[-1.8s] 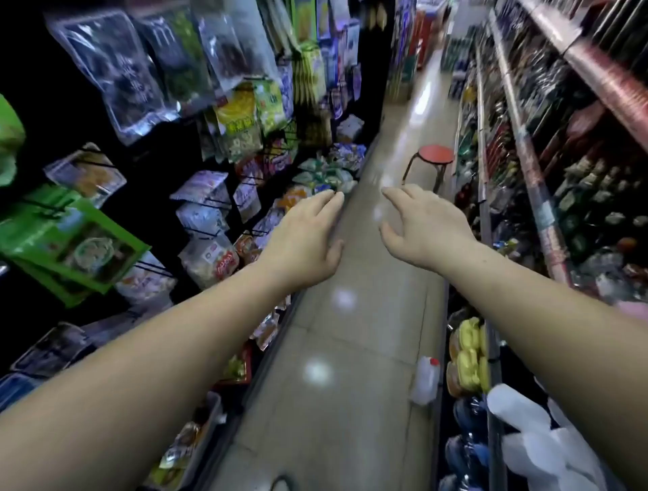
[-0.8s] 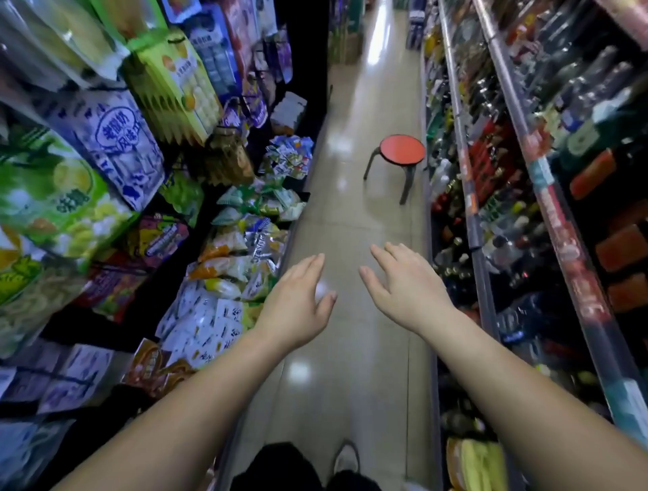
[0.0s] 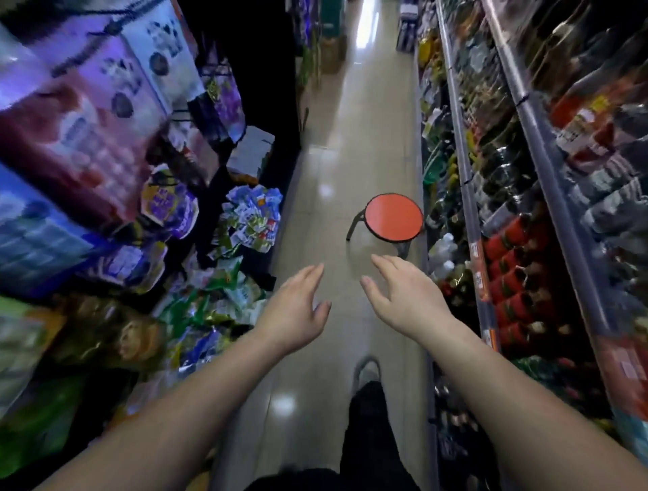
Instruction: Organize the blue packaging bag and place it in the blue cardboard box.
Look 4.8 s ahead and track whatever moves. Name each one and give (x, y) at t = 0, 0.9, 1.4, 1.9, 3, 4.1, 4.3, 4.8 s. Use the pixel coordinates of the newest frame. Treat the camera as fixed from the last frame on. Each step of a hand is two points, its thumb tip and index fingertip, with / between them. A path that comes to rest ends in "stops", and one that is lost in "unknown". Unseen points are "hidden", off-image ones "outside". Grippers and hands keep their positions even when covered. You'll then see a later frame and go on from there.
left hand: (326, 302)/(315, 264) (304, 91)/(293, 77) (284, 67)/(273, 63) (296, 77)/(282, 80) (289, 158)/(278, 154) (278, 205)/(261, 204) (273, 203)/(258, 205) (277, 203)/(266, 204)
right hand: (367, 277)/(375, 255) (325, 75)/(324, 76) (295, 46)/(290, 48) (296, 67)/(289, 72) (285, 151)/(282, 151) (280, 199)/(268, 194) (277, 197)/(273, 194) (268, 185)/(261, 183)

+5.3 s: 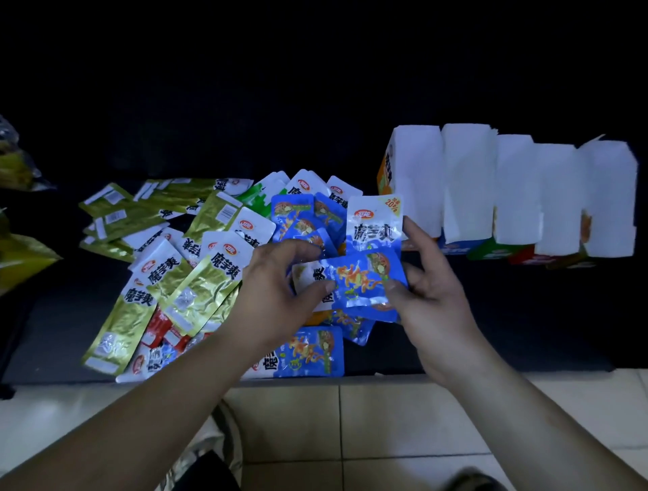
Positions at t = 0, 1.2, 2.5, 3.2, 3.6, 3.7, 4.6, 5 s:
stack of blue snack packets: (362, 271) (318, 315) (296, 309) (303, 325) (356, 314) (355, 317) (331, 328) (356, 318)
left hand: (327, 283)/(318, 256) (253, 335)/(250, 298) (277, 320)/(278, 287) (292, 339)/(271, 280) (275, 355)/(282, 299) (274, 367)/(280, 311) (314, 311)/(310, 238) (322, 304)/(309, 267)
right hand: (390, 286)/(393, 227) (320, 323)/(325, 299) (315, 304)/(315, 274) (303, 324)/(313, 275) (352, 310)/(364, 258) (356, 312)/(368, 258) (337, 302)/(334, 265) (351, 323)/(361, 272)

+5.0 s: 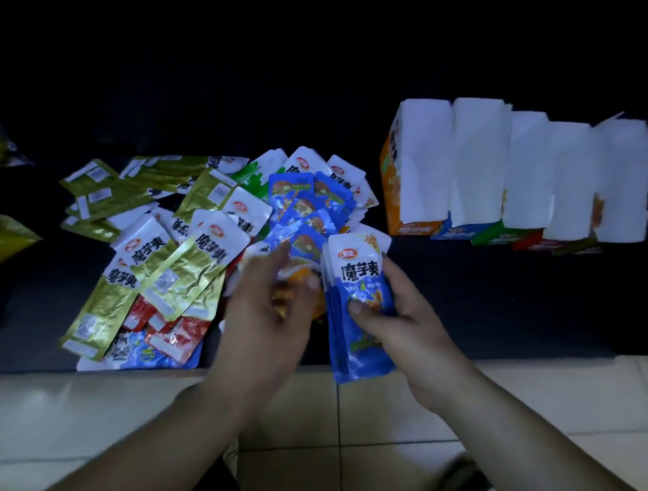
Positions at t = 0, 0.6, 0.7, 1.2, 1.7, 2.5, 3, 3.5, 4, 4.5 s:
stack of blue snack packets: (358, 304) (507, 314) (523, 317) (575, 320) (578, 312) (589, 313) (559, 306) (559, 308) (569, 308) (569, 308)
left hand: (323, 289)/(309, 249) (507, 329)/(523, 303) (532, 336)/(540, 309) (589, 340)/(578, 298) (580, 339)/(615, 321) (590, 343)/(629, 326) (558, 350)/(591, 320) (558, 339)/(584, 310) (524, 339)/(532, 313) (342, 328)/(347, 283)
right hand: (353, 309)/(364, 256) (540, 330)/(558, 297) (562, 333)/(576, 303) (641, 382)/outside (604, 393)/(628, 333) (594, 391)/(599, 332) (573, 404)/(565, 336) (589, 391)/(583, 340) (561, 368)/(561, 330) (394, 319)/(389, 288)

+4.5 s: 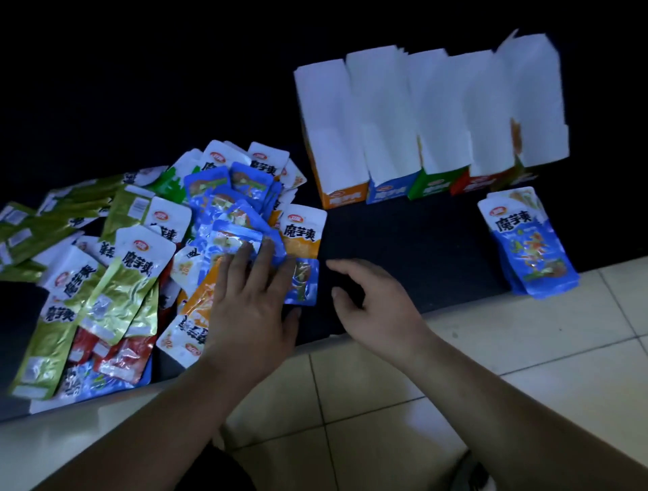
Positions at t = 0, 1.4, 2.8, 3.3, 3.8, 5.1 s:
stack of blue snack packets: (238, 238) (231, 248) (271, 249) (291, 248) (261, 256) (288, 260)
left hand: (290, 311)/(287, 266) (185, 258)/(150, 218) (222, 285)/(194, 245) (169, 233)/(152, 203) (223, 289)/(200, 262) (170, 217)/(165, 216)
right hand: (335, 291)/(327, 262) (270, 228)/(273, 212) (289, 244)/(268, 232) (303, 243)/(290, 214) (283, 240)/(269, 211) (279, 244)/(285, 209)

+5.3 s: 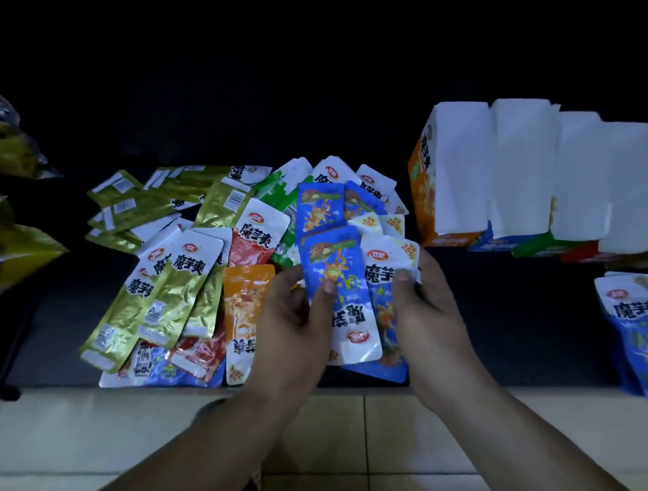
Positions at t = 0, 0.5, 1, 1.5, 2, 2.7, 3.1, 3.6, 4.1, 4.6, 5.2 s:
stack of blue snack packets: (367, 299) (380, 306) (490, 328) (596, 320) (593, 328) (598, 315) (604, 333) stops
stack of blue snack packets: (334, 207) (334, 207) (334, 207) (334, 207) (334, 207) (334, 207) (334, 207) (334, 207) (355, 229) (330, 220) (403, 292)
left hand: (333, 282)/(324, 269) (371, 300)/(352, 274) (486, 329)/(493, 285) (606, 356)/(603, 317) (614, 365)/(605, 301) (570, 351)/(587, 316) (484, 347)/(508, 331) (323, 293)/(305, 251) (337, 267)/(328, 226) (332, 255)/(318, 217) (357, 291)/(360, 283)
right hand: (396, 272)/(397, 241) (376, 289)/(387, 255) (511, 328)/(516, 273) (614, 330)/outside outside (630, 361)/(634, 339) (509, 339)/(498, 317) (347, 307)/(353, 265) (368, 278)/(395, 226) (364, 272)/(383, 229) (398, 300)/(399, 282)

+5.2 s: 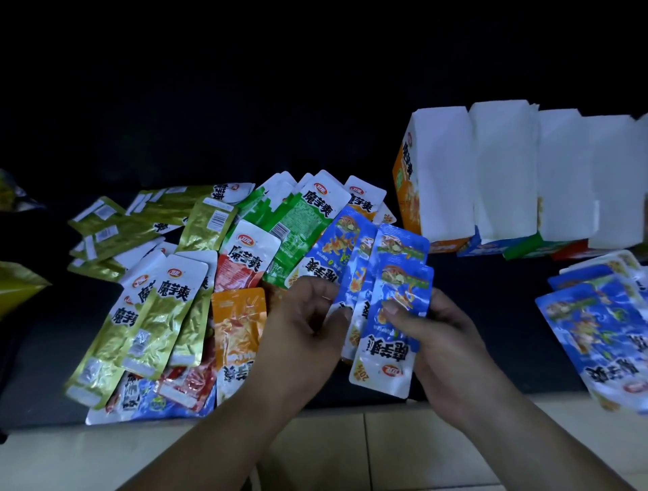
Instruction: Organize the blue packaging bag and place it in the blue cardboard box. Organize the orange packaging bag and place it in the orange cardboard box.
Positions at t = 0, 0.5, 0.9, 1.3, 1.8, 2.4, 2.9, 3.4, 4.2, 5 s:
stack of blue snack packets: (390, 309) (410, 314) (374, 307) (436, 311) (599, 314) (586, 309) (557, 307) (550, 330) stops
bunch of orange snack packets: (347, 311) (347, 311) (347, 311) (347, 311) (347, 311) (347, 311) (347, 311) (347, 311) (336, 294) (359, 313)
left hand: (345, 309)/(346, 301) (322, 251)/(313, 242) (322, 308)/(344, 298) (436, 335)/(443, 297) (565, 355)/(552, 310) (551, 366)/(569, 329) (489, 369)/(512, 344) (357, 336)/(360, 301) (336, 332)/(338, 294) (332, 310)/(341, 310)
right hand: (387, 315)/(387, 295) (414, 315)/(415, 298) (385, 310)/(383, 288) (436, 318)/(430, 285) (611, 335)/outside (587, 371)/(590, 355) (529, 356)/(532, 348) (402, 317)/(400, 291) (378, 312)/(393, 266) (389, 305)/(383, 287)

